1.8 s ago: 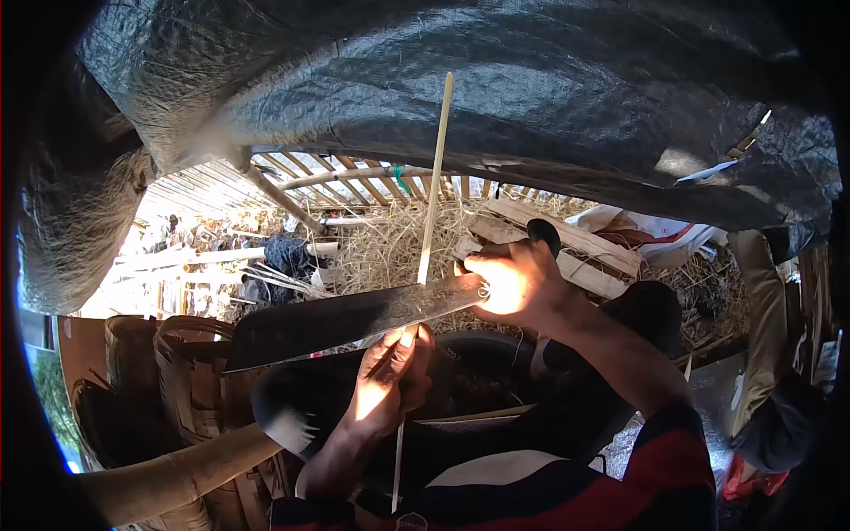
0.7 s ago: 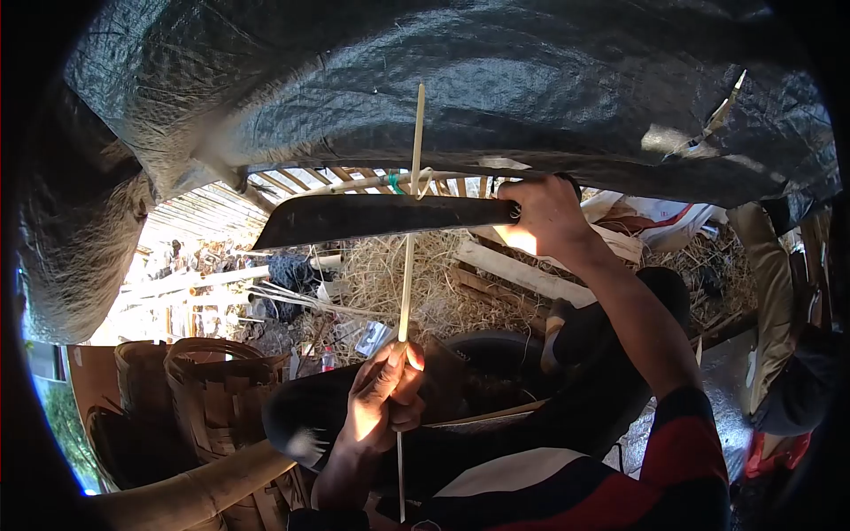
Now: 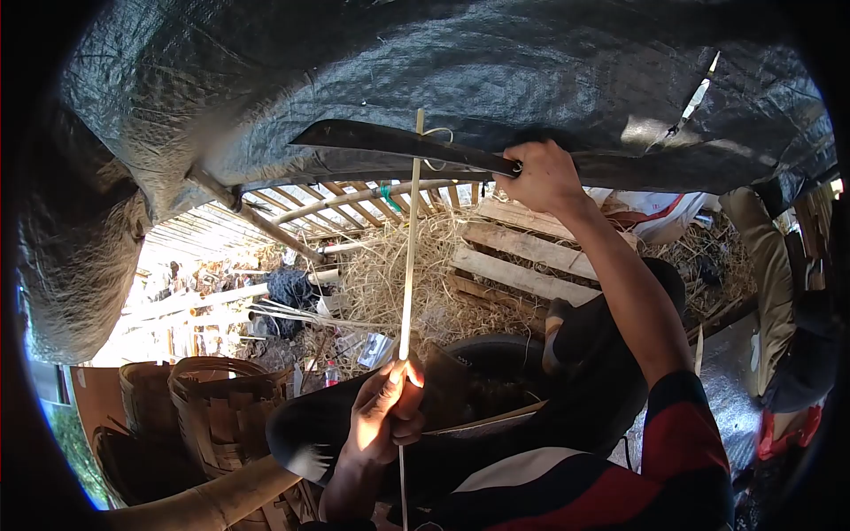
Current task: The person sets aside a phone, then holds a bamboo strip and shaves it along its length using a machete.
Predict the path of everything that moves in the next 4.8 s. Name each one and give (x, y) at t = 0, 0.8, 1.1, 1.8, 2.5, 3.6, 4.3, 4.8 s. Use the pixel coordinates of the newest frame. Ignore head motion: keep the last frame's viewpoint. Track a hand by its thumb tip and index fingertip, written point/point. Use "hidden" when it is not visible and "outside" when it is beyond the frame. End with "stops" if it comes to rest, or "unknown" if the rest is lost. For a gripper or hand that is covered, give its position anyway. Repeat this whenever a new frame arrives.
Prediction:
machete with black handle: (414, 145) (402, 127) (393, 154) (419, 125) (427, 128) (380, 344) (400, 368) (401, 320)
thin bamboo strip: (408, 289) (405, 272) (418, 275) (432, 291) (437, 296) (426, 292) (432, 285) (429, 284)
left hand: (390, 374)/(412, 380) (391, 365)/(414, 376) (400, 367)/(421, 378) (412, 381)/(436, 390) (413, 386)/(435, 396) (410, 368)/(430, 387) (423, 355)/(436, 378) (417, 356)/(429, 379)
right hand: (498, 177)/(508, 157) (490, 173)/(498, 157) (490, 175)/(496, 154) (510, 170)/(519, 149) (513, 174)/(523, 149) (475, 319)/(462, 277) (473, 318)/(464, 285) (487, 284)/(488, 254)

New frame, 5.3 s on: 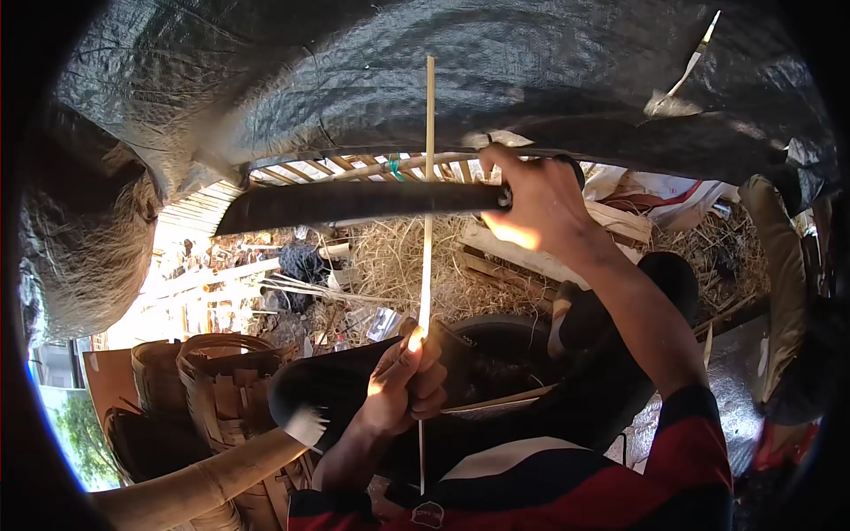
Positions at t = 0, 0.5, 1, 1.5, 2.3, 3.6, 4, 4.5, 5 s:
machete with black handle: (379, 199) (456, 96) (416, 124) (412, 148) (387, 224) (415, 188) (401, 208) (449, 144) (439, 162)
thin bamboo strip: (426, 265) (422, 254) (421, 257) (415, 255) hidden (436, 268) (420, 278) (445, 271) (435, 272)
left hand: (409, 337)/(421, 365) (398, 337)/(419, 356) (399, 323)/(418, 346) (399, 314)/(415, 340) unknown
right hand: (497, 207)/(498, 174) (480, 194)/(491, 175) (481, 190)/(474, 211) (467, 221)/(482, 251) (461, 262)/(469, 267) (470, 222)/(485, 263) (454, 237)/(472, 272) (479, 182)/(494, 230) (481, 203)/(492, 248)

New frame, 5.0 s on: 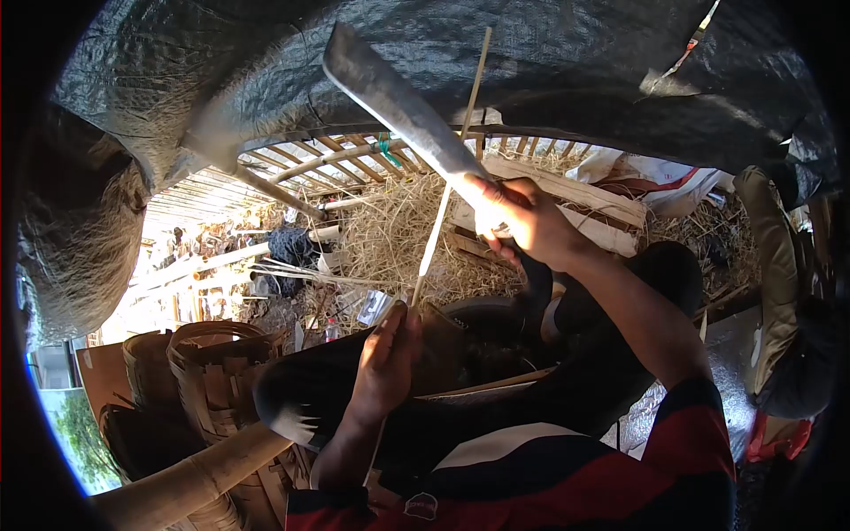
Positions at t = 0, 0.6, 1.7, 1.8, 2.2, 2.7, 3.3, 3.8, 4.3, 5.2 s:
machete with black handle: (432, 139) (417, 148) (419, 164) (448, 133) (435, 136) (406, 191) (449, 133) (525, 76) (455, 113) (436, 160)
thin bamboo strip: (428, 255) (413, 261) (419, 256) (429, 255) (431, 258) (428, 256) (437, 254) (464, 246) (444, 243) (419, 254)
left hand: (409, 316)/(419, 329) (398, 320)/(404, 339) (407, 320)/(407, 326) (408, 324)/(407, 326) (413, 325)/(412, 318) (414, 317)/(412, 317) (422, 317)/(419, 310) (428, 330)/(425, 332) (416, 328)/(413, 329) (405, 321)/(403, 314)
right hand: (477, 182)/(487, 230) (465, 189)/(482, 236) (471, 203)/(483, 248) (484, 175)/(498, 228) (473, 184)/(488, 233) (455, 234)/(473, 271) (486, 171)/(504, 226) (554, 106)/(546, 165) (499, 168)/(514, 220) (478, 197)/(493, 243)

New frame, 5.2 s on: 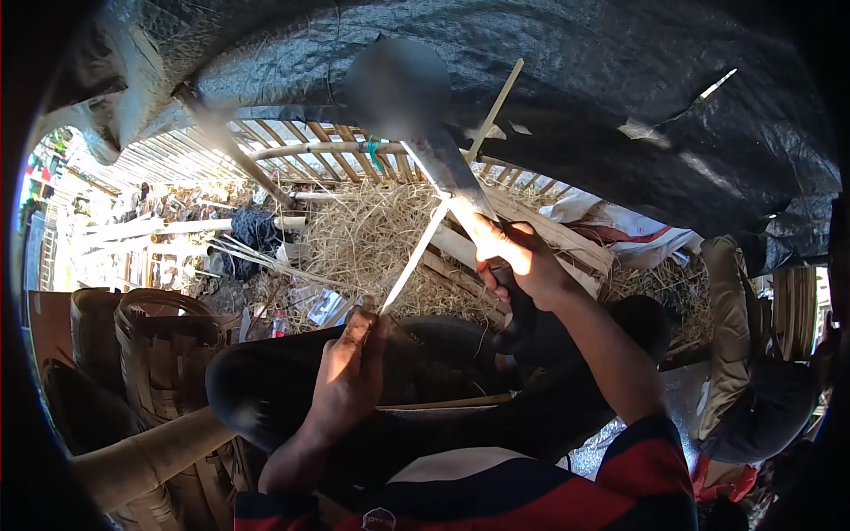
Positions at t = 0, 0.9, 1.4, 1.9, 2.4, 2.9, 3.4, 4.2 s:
machete with black handle: (449, 175) (471, 148) (434, 173) (489, 130) (418, 189) (448, 169) (418, 197) (408, 187)
thin bamboo strip: (412, 265) (435, 267) (422, 266) (433, 263) (426, 266) (420, 267) (417, 267) (413, 269)
right hand: (484, 221)/(485, 268) (500, 213)/(492, 266) (481, 226)/(479, 274) (510, 177)/(506, 235) (475, 228)/(478, 267) (488, 206)/(497, 254) (466, 245)/(475, 286) (466, 239)/(472, 279)

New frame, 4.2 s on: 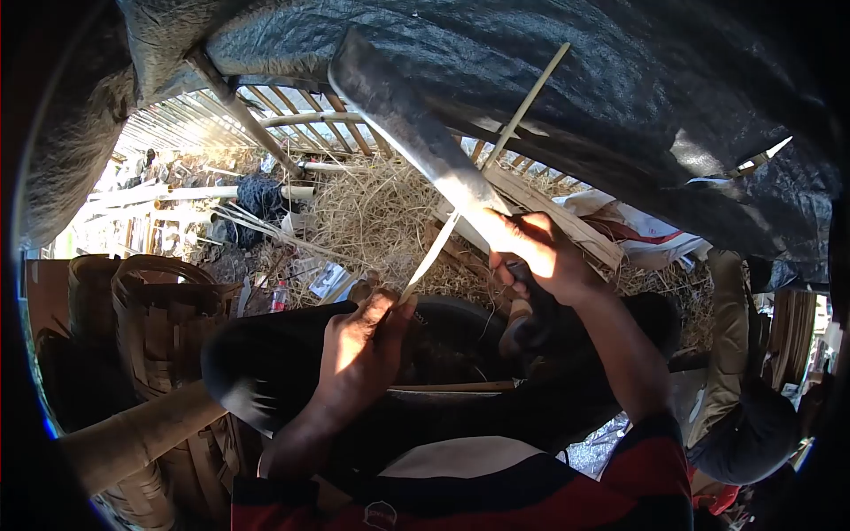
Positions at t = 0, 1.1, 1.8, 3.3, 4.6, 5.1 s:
machete with black handle: (438, 159) (430, 179) (399, 211) (412, 188) (459, 150) (396, 213)
thin bamboo strip: (437, 247) (439, 248) (432, 255) (431, 255) (434, 260) (428, 270)
left hand: (406, 313)/(404, 311) (411, 308)/(413, 313) (413, 303)/(410, 319) (413, 311)/(409, 329) (392, 339)/(396, 358) (403, 343)/(406, 352)
right hand: (497, 220)/(497, 262) (482, 245)/(483, 278) (464, 264)/(475, 294) (468, 250)/(471, 281) (499, 204)/(489, 256) (469, 250)/(476, 297)

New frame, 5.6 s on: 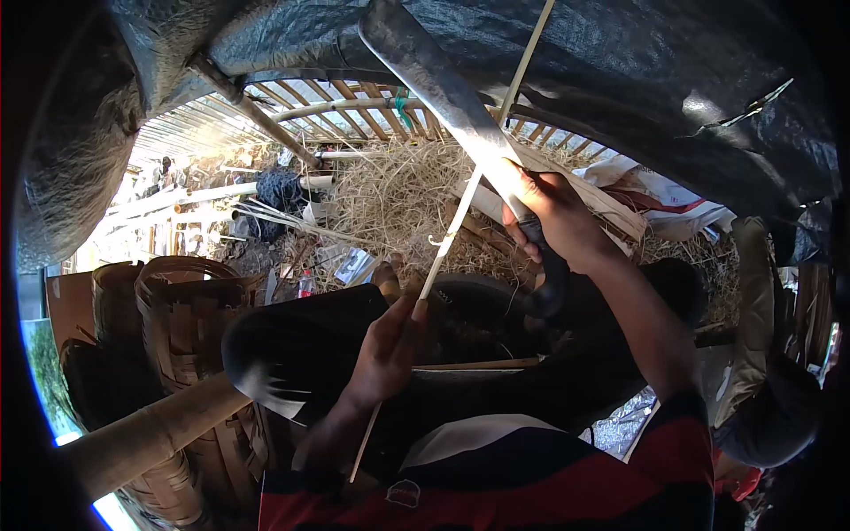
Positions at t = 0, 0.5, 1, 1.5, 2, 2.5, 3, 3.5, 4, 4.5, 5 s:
machete with black handle: (470, 125) (421, 174) (436, 166) (435, 149) (409, 185) (399, 202) (440, 148) (413, 179) (424, 174) (401, 188) (434, 154)
thin bamboo strip: (454, 228) (445, 236) (450, 235) (451, 237) (443, 240) (429, 244) (454, 235) (442, 243) (440, 235) (441, 240) (445, 249)
left hand: (420, 311)/(431, 307) (414, 315)/(423, 303) (420, 308)/(424, 317) (422, 309)/(420, 320) (419, 311)/(425, 322) (410, 288)/(420, 324) (415, 290)/(427, 329) (414, 292)/(426, 331) (419, 286)/(432, 320) (416, 286)/(436, 313) (431, 312)/(448, 325)
right hand: (512, 172)/(510, 221) (486, 207)/(494, 252) (487, 211)/(495, 253) (491, 197)/(494, 247) (471, 224)/(491, 267) (466, 242)/(488, 285) (493, 205)/(502, 246) (479, 221)/(491, 262) (476, 216)/(493, 261) (463, 222)/(486, 267) (449, 237)/(457, 245)

